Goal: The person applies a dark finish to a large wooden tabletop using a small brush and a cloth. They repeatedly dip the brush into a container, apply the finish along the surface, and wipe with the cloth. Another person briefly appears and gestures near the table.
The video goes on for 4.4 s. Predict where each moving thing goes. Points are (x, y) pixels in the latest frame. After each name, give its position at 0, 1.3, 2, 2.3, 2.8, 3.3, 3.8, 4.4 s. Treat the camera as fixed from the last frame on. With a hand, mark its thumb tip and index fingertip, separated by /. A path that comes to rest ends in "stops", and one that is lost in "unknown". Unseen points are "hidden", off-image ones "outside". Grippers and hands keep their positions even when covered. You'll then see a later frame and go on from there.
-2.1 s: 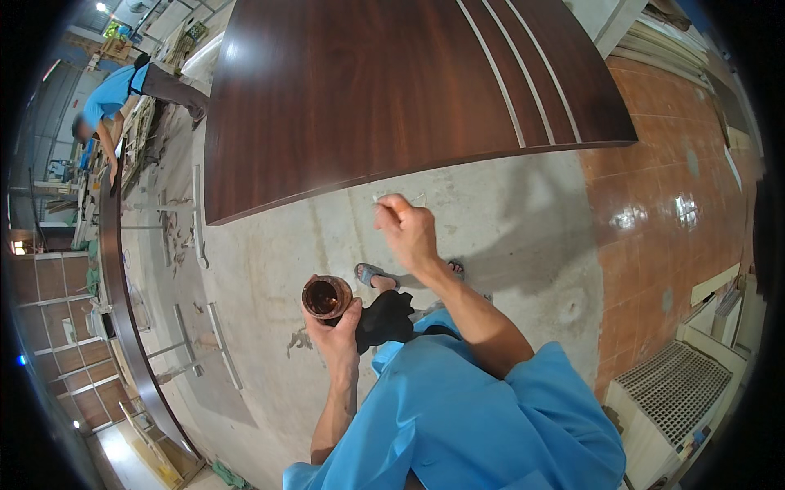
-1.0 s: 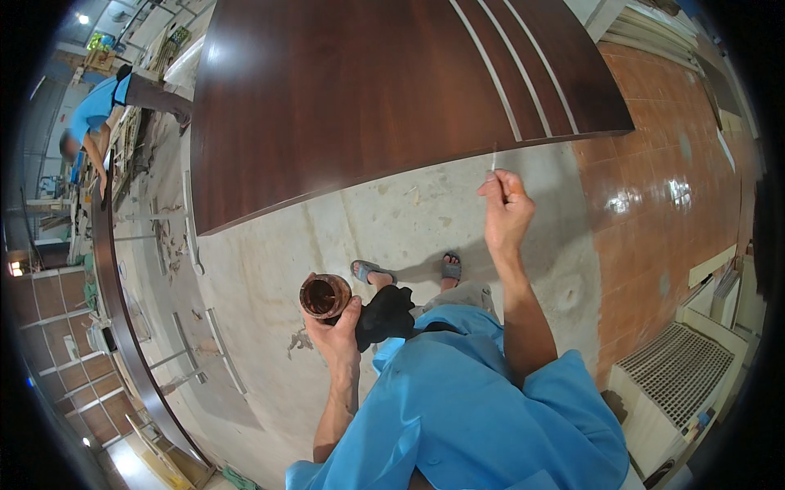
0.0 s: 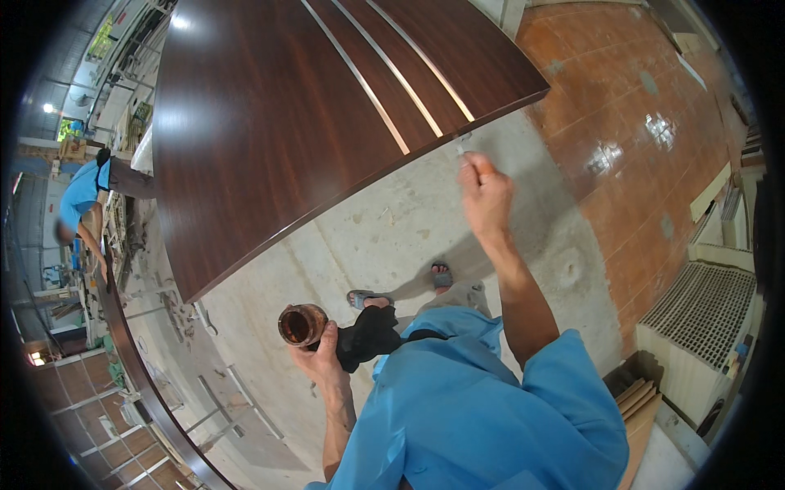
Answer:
small jar of brown stain: (302, 325) (312, 318) (307, 321) (307, 322) (310, 318) (338, 290) (305, 316) (311, 339)
thin white swab brush: (460, 147) (465, 145) (457, 145) (448, 148) (407, 223) (449, 220) (428, 158) (362, 265)
black cloth: (367, 336) (381, 330) (374, 332) (375, 333) (377, 330) (419, 266) (433, 166) (352, 287)
left hand: (330, 323)/(312, 316) (342, 317)/(320, 308) (335, 320)/(313, 311) (335, 320)/(314, 311) (341, 316)/(311, 302) (374, 291)/(324, 271) (333, 314)/(310, 303) (348, 348)/(296, 306)
right hand: (459, 163)/(460, 160) (468, 160)/(469, 154) (457, 159)/(460, 156) (453, 159)/(457, 157) (409, 244)/(403, 244) (448, 233)/(449, 232) (420, 179)/(430, 176) (363, 283)/(370, 279)

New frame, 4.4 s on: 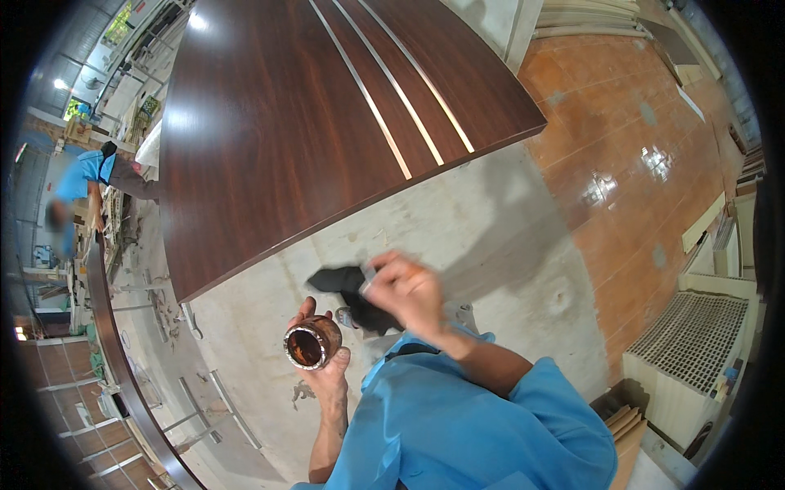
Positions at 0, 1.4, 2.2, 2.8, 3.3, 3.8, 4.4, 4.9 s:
small jar of brown stain: (312, 342) (227, 332) (259, 246) (266, 230) (275, 223) (326, 188) (361, 166) (385, 155)
thin white swab brush: (367, 274) (518, 141) (420, 202) (408, 203) (463, 179) (504, 158) (529, 160) (559, 143)
black cloth: (356, 294) (481, 160) (406, 233) (412, 234) (447, 212) (482, 192) (518, 177) (540, 173)
left hand: (348, 352)/(298, 310) (252, 334)/(215, 308) (295, 254)/(256, 215) (303, 237)/(263, 201) (315, 234)/(272, 192) (372, 199)/(320, 159) (407, 181)/(351, 140) (434, 170)/(369, 130)
right hand: (366, 291)/(373, 288) (509, 153)/(517, 154) (422, 218)/(426, 217) (414, 217)/(415, 217) (465, 190)/(465, 192) (507, 174)/(507, 176) (533, 157)/(531, 169) (560, 151)/(555, 163)

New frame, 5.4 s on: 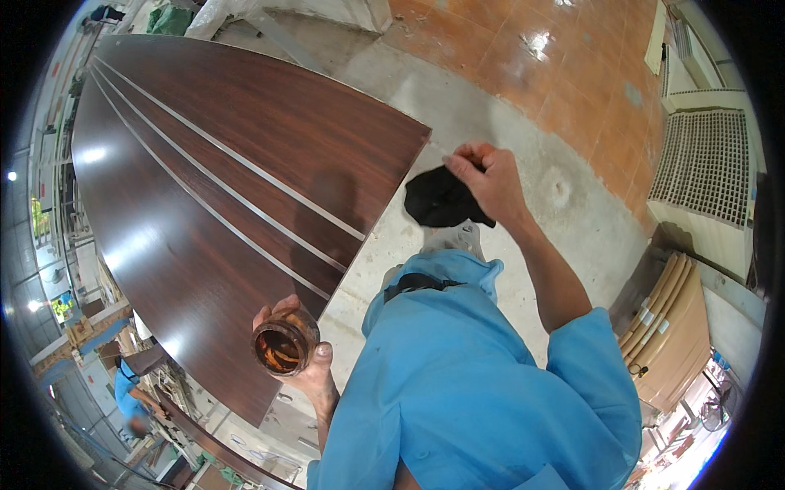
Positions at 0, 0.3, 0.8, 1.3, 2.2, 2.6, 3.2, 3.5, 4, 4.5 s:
small jar of brown stain: (286, 342) (291, 348) (293, 359) (296, 350) (294, 359) (297, 351) (299, 341) (301, 341) (301, 343) (282, 367)
thin white swab brush: (438, 151) (442, 171) (430, 184) (419, 196) (428, 170) (432, 158) (406, 198) (419, 174) (398, 216) hidden
black cloth: (440, 198) (457, 200) (429, 244) (445, 198) (430, 220) (454, 202) (457, 184) (441, 208) (458, 190) (411, 275)
left hand: (328, 341)/(263, 305) (335, 346)/(267, 310) (337, 359)/(268, 319) (342, 349)/(270, 309) (339, 359)/(271, 317) (343, 356)/(273, 311) (347, 344)/(272, 301) (349, 341)/(274, 298) (351, 343)/(277, 302) (326, 366)/(255, 329)
right hand: (446, 163)/(452, 165) (445, 181)/(453, 183) (421, 212)/(427, 212) (423, 201)/(435, 198) (421, 191)/(421, 191) (437, 174)/(436, 176) (418, 203)/(418, 201) (427, 187)/(428, 193) (412, 221)/(411, 218) (403, 252)/(406, 252)

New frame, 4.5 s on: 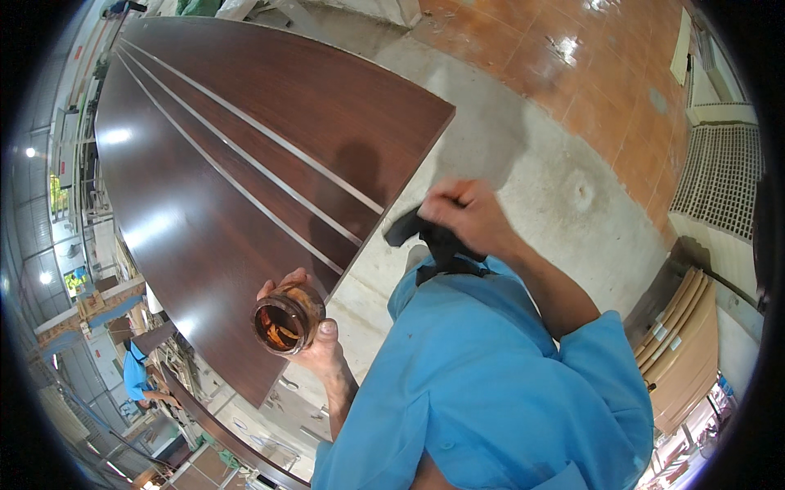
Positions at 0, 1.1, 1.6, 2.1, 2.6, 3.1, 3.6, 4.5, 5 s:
small jar of brown stain: (288, 318) (271, 443) (284, 421) (303, 316) (309, 179) (329, 143) (335, 145) (334, 160) (331, 164)
thin white swab brush: hidden (318, 386) (365, 306) (499, 144) (441, 120) (447, 137) (440, 138) stops
black cloth: (432, 238) (313, 411) (368, 344) (499, 209) (476, 146) (507, 161) (497, 156) (496, 163) (492, 168)
left hand: (334, 317)/(265, 280) (281, 438)/(259, 426) (302, 424)/(268, 400) (359, 337)/(281, 259) (389, 186)/(279, 146) (410, 156)/(294, 113) (417, 160)/(303, 114) (412, 179)/(302, 123) (399, 183)/(301, 124)
right hand: (426, 212)/(429, 214) (325, 400)/(327, 393) (372, 325)/(366, 314) (501, 164)/(490, 166) (452, 140)/(444, 149) (453, 155)/(449, 167) (443, 158)/(444, 167) (433, 159)/(438, 168) (434, 159)/(438, 172)

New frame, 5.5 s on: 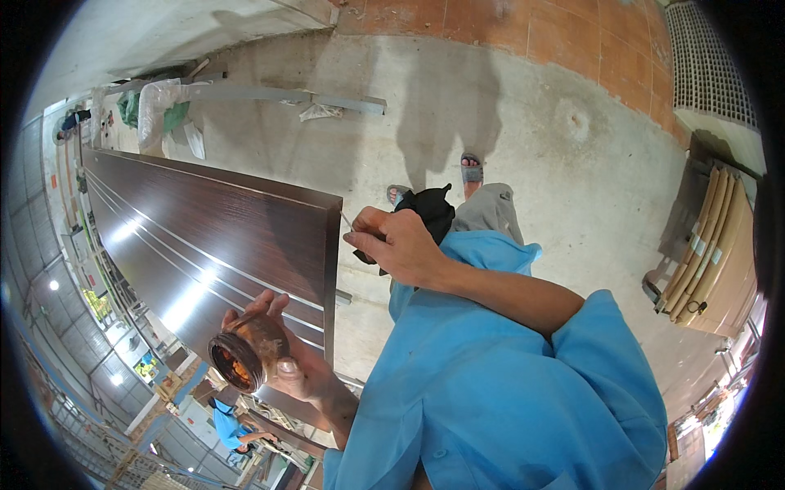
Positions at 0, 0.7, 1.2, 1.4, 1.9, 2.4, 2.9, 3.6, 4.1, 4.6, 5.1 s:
small jar of brown stain: (249, 354) (304, 305) (410, 231) (420, 230) (413, 227) (372, 308) (351, 322) (325, 340) (318, 346) (323, 347) (327, 351)
thin white swab brush: (348, 222) (395, 193) (438, 245) (449, 246) (456, 242) (354, 208) (348, 218) (364, 168) (365, 150) (348, 142) (351, 199)
black cloth: (423, 214) (421, 237) (548, 155) (467, 203) (523, 203) (419, 213) (431, 212) (358, 234) (353, 203) (343, 202) (410, 195)
left hand: (289, 362)/(225, 309) (359, 295)/(271, 266) (437, 235)/(356, 196) (441, 235)/(369, 196) (446, 241)/(375, 197) (411, 312)/(350, 280) (393, 322)/(326, 288) (370, 333)/(294, 308) (363, 342)/(290, 318) (367, 340)/(292, 318) (372, 342)/(294, 321)
right hand: (350, 241)/(359, 240) (413, 217)/(411, 209) (484, 243)/(479, 247) (502, 253)/(496, 254) (498, 253)/(507, 249) (370, 230)/(377, 226) (359, 232)/(365, 230) (363, 202)/(366, 201) (363, 189)/(363, 184) (355, 170)/(350, 174) (363, 220)/(366, 223)

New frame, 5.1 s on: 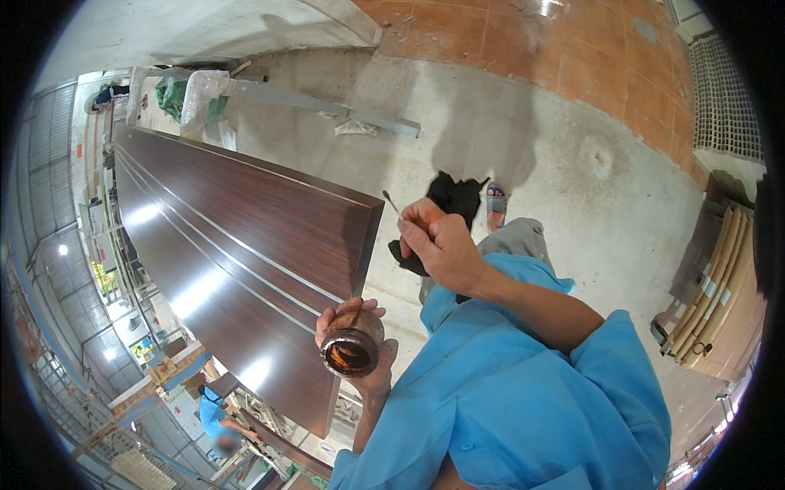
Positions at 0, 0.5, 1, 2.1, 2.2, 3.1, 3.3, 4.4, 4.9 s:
small jar of brown stain: (352, 343) (358, 344) (380, 333) (319, 142) (319, 131) (328, 92) (368, 105) (270, 117) (277, 120)
thin white swab brush: (392, 205) (394, 210) (427, 158) hidden hidden hidden (310, 137) (215, 116) (232, 107)
black cloth: (446, 208) (418, 256) (451, 225) (284, 133) (286, 147) (304, 135) (335, 135) (275, 152) (277, 155)
left hand: (396, 339)/(323, 311) (402, 341)/(330, 311) (428, 333)/(355, 301) (352, 112)/(283, 136) (349, 102)/(285, 137) (306, 50)/(340, 133) (335, 67)/(380, 150) (265, 97)/(268, 158) (272, 100)/(277, 159)
right hand: (402, 225)/(403, 229) (400, 231)/(402, 234) (438, 174)/(437, 182) (245, 107)/(251, 109) (254, 141)/(251, 138) (263, 144)/(261, 139) (306, 130)/(297, 135) (208, 92)/(196, 107) (222, 89)/(213, 100)

